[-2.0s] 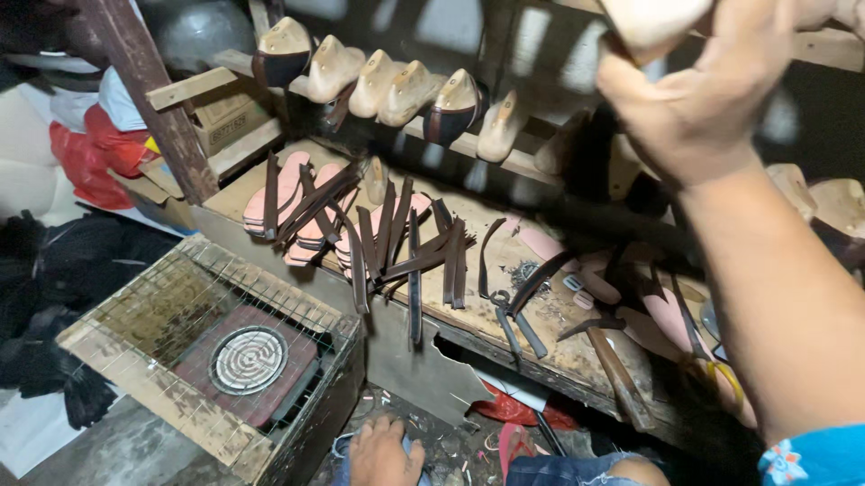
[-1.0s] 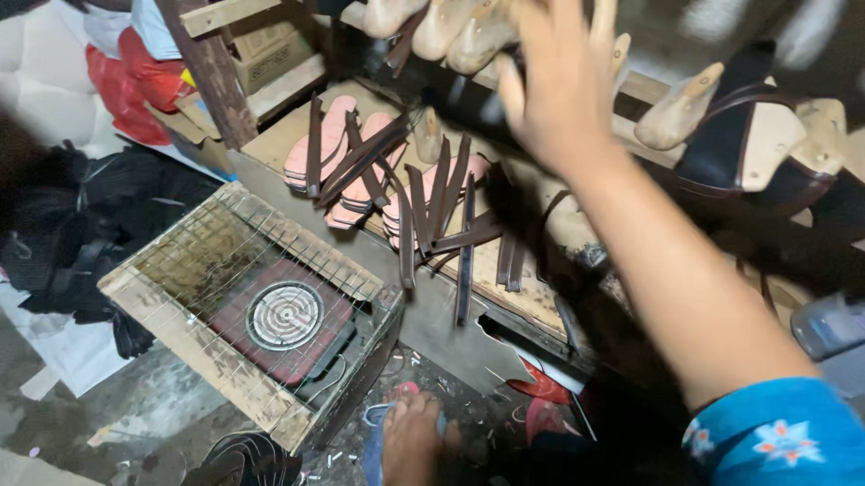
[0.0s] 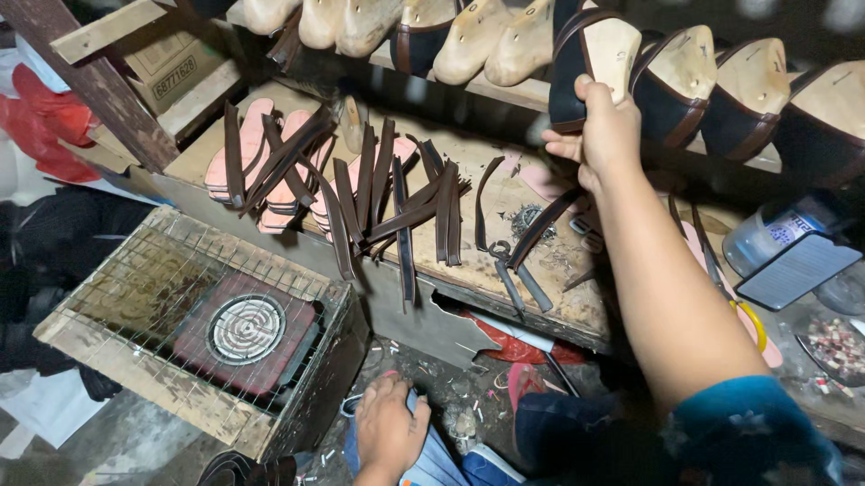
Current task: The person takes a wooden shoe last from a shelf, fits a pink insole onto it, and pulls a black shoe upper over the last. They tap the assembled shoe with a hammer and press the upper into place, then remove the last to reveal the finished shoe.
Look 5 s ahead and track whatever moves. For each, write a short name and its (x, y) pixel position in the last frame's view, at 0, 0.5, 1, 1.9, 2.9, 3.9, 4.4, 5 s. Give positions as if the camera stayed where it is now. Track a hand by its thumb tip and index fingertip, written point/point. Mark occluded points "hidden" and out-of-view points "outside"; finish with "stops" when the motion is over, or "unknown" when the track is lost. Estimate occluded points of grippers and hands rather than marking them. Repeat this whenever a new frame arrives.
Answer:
pale wooden shoe last: (520, 46) (520, 46) (520, 46) (509, 56) (535, 261) (517, 454) (543, 470) (557, 459)
left hand: (422, 400)/(409, 380) (420, 401)/(407, 381) (420, 400)/(404, 383) (419, 401)/(406, 381) (416, 395)/(406, 382) outside/(463, 420) (471, 482)/(476, 419) (483, 480)/(496, 414)
right hand: (586, 82)/(584, 82) (552, 118)/(626, 73) (619, 119)/(662, 94) (478, 90)/(495, 42) (524, 339)/(514, 316) (603, 401)/(593, 401) outside/(606, 476) (575, 435)/(602, 412)

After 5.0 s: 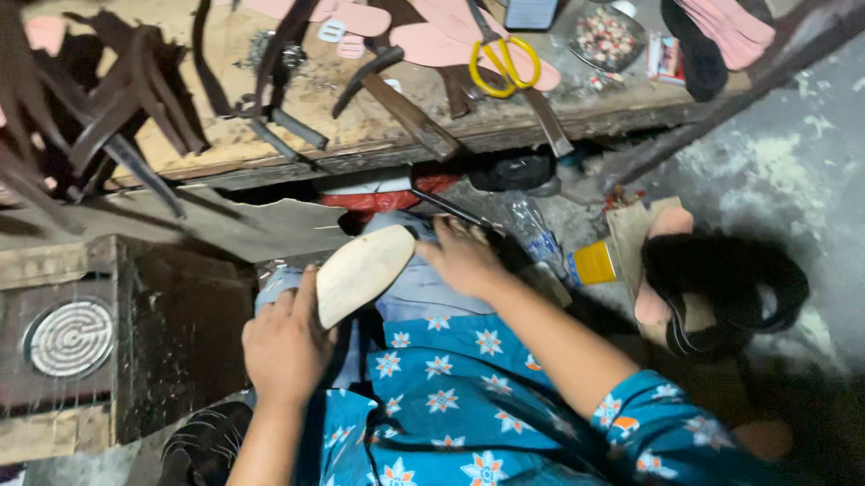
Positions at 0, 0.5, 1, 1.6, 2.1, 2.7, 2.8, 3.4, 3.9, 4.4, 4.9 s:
pale wooden shoe last: (362, 274) (384, 293) (387, 299) (335, 308) (266, 305) stops
pink and brown insole: (662, 257) (662, 257) (694, 246) (444, 177) (345, 184) (233, 235) (186, 300) (182, 345) (192, 343) (158, 375) outside
pink and brown insole: hidden hidden hidden (466, 187) (287, 167) (235, 91) stops
wooden-handled cobbler's hammer: (399, 111) (399, 111) (399, 111) (399, 111) (399, 111) (399, 111) (399, 111) (408, 73) (397, 205) (434, 231) (457, 195)
left hand: (332, 328)/(308, 268) (352, 343)/(324, 296) (362, 344)/(330, 303) (391, 340)/(345, 283) (301, 229)/(289, 207) (335, 225)/(375, 242) (340, 248)/(391, 276) (220, 265)/(222, 253) (217, 249)/(243, 238) (210, 266)/(244, 251) (284, 324)/(270, 312)
right hand: (416, 244)/(437, 211) (613, 306)/(667, 299) (638, 281)/(666, 284) (478, 320)/(475, 266) (441, 293)/(423, 252) (403, 282)/(381, 217) (393, 322)/(347, 241) (411, 116)/(419, 86) (383, 240)/(384, 243) (408, 264)/(389, 257) (431, 236)/(418, 230)

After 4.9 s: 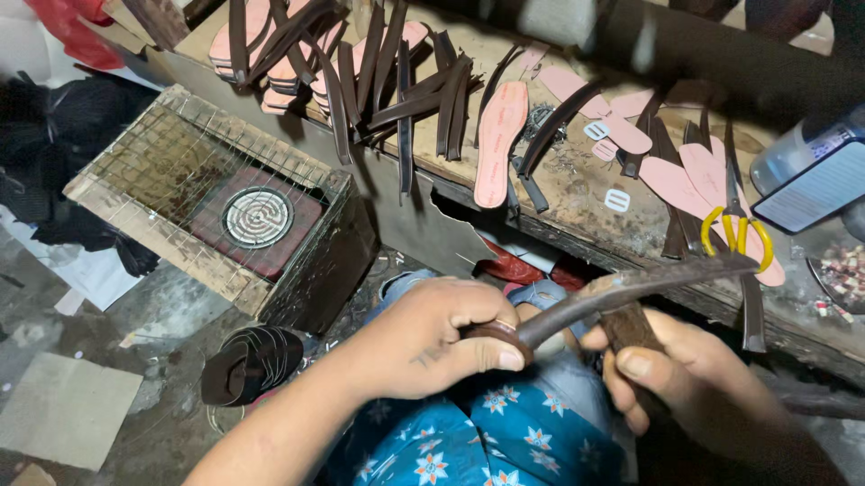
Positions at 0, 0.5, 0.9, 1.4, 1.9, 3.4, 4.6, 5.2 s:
pale wooden shoe last: (554, 344) (554, 344) (554, 344) (554, 344) (413, 338) (419, 292) (499, 329) (466, 305)
pink and brown insole: (497, 337) (535, 195) (349, 227) (273, 307) (214, 301) (244, 208) (500, 293) (500, 333)
wooden-handled cobbler's hammer: (629, 328) (589, 348) (643, 226) (658, 219) (672, 240) stops
left hand: (526, 366)/(509, 345) (463, 280)/(461, 260) (374, 307)/(369, 283) (264, 362)/(299, 330) (234, 324)/(198, 314) (241, 233)/(241, 235) (437, 297)/(437, 287) (446, 317)/(445, 300)
right hand: (620, 359)/(601, 342) (584, 342)/(567, 332) (636, 254)/(657, 223) (644, 248)/(663, 231) (503, 380)/(508, 314) (495, 365)/(509, 287) (575, 293)/(537, 274) (504, 363)/(494, 314)

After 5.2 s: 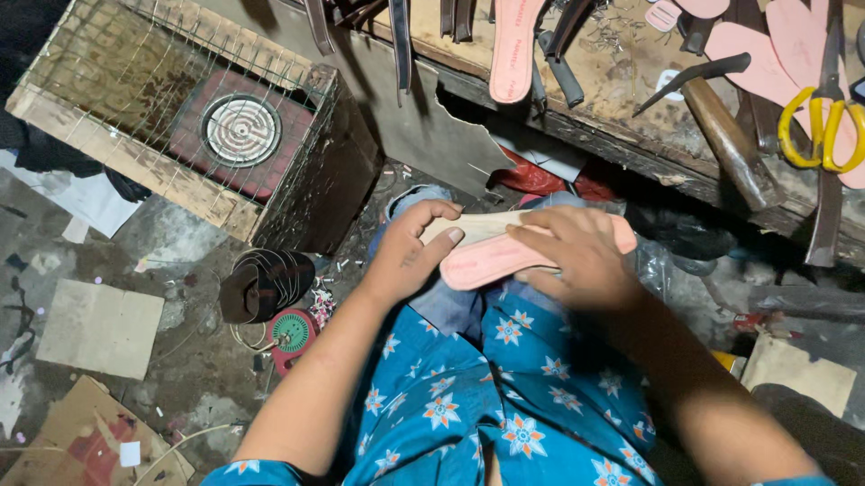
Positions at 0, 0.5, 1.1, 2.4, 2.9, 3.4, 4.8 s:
pale wooden shoe last: (484, 227) (488, 247) (477, 250) (477, 228) (493, 259) (497, 249) (482, 246)
pink and brown insole: (520, 251) (510, 242) (493, 242) (466, 263) (495, 241) (511, 230) (486, 235)
left hand: (458, 235)/(456, 216) (453, 272)/(451, 212) (443, 280)/(438, 213) (379, 272)/(383, 242) (414, 244)/(413, 224) (451, 220)/(451, 206) (455, 269)/(450, 221)
right hand: (524, 283)/(513, 230) (509, 274)/(499, 217) (494, 277)/(479, 219) (555, 273)/(572, 257) (594, 247)/(600, 223) (492, 267)/(493, 204) (495, 274)/(480, 205)

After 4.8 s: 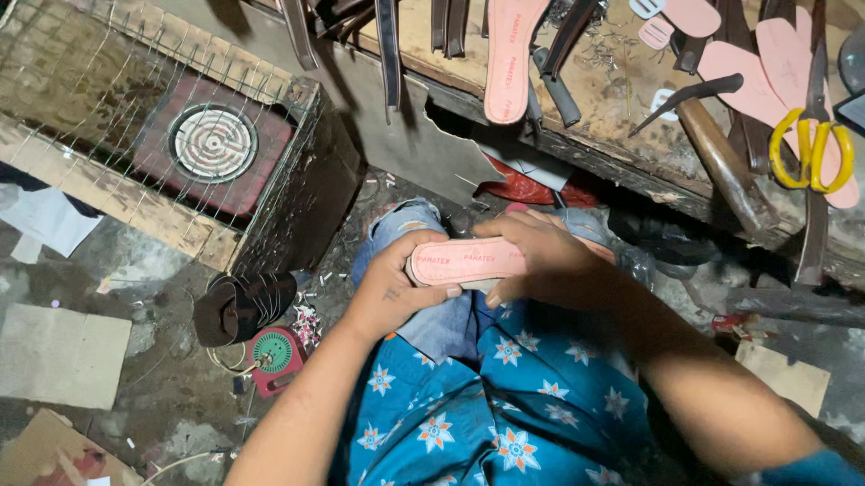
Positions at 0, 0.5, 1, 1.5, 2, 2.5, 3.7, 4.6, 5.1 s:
pale wooden shoe last: (487, 277) (512, 280) stops
pink and brown insole: (487, 261) (516, 257) stops
right hand: (496, 300)/(479, 229) (640, 55)/(623, 46) (648, 62)/(639, 57) (603, 53)/(598, 49) (626, 37)/(624, 40) (603, 38)/(605, 35) (632, 16)/(638, 19) (600, 41)/(604, 40) (593, 66)/(589, 53)

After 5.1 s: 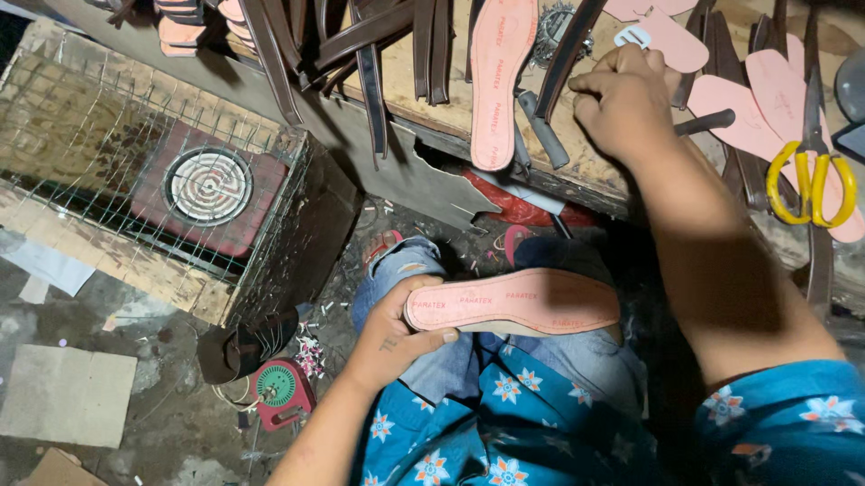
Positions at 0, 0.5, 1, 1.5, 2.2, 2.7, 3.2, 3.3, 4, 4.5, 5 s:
pale wooden shoe last: (508, 325) (507, 326) (475, 330) (500, 326) (508, 329) (514, 323) (511, 322) (511, 319) (494, 327) (501, 323) (479, 320)
pink and brown insole: (512, 301) (511, 301) (461, 311) (529, 313) (526, 318) (535, 313) (526, 314) (523, 312) (489, 299) (505, 301) (501, 299)
wooden-handled cobbler's hammer: (700, 135) (700, 135) (700, 135) (700, 135) (700, 135) (700, 135) (700, 135) (700, 135) (700, 135) (701, 186) (477, 348)
right hand: (581, 102)/(577, 90) (575, 99)/(588, 100) (472, 298)/(464, 289) (443, 309)/(440, 292) (423, 329)/(422, 329) (428, 330)/(411, 319) (413, 321)/(414, 319) (415, 330)/(415, 324) (498, 268)/(504, 230) (706, 210)/(733, 186) (496, 346)/(501, 309)

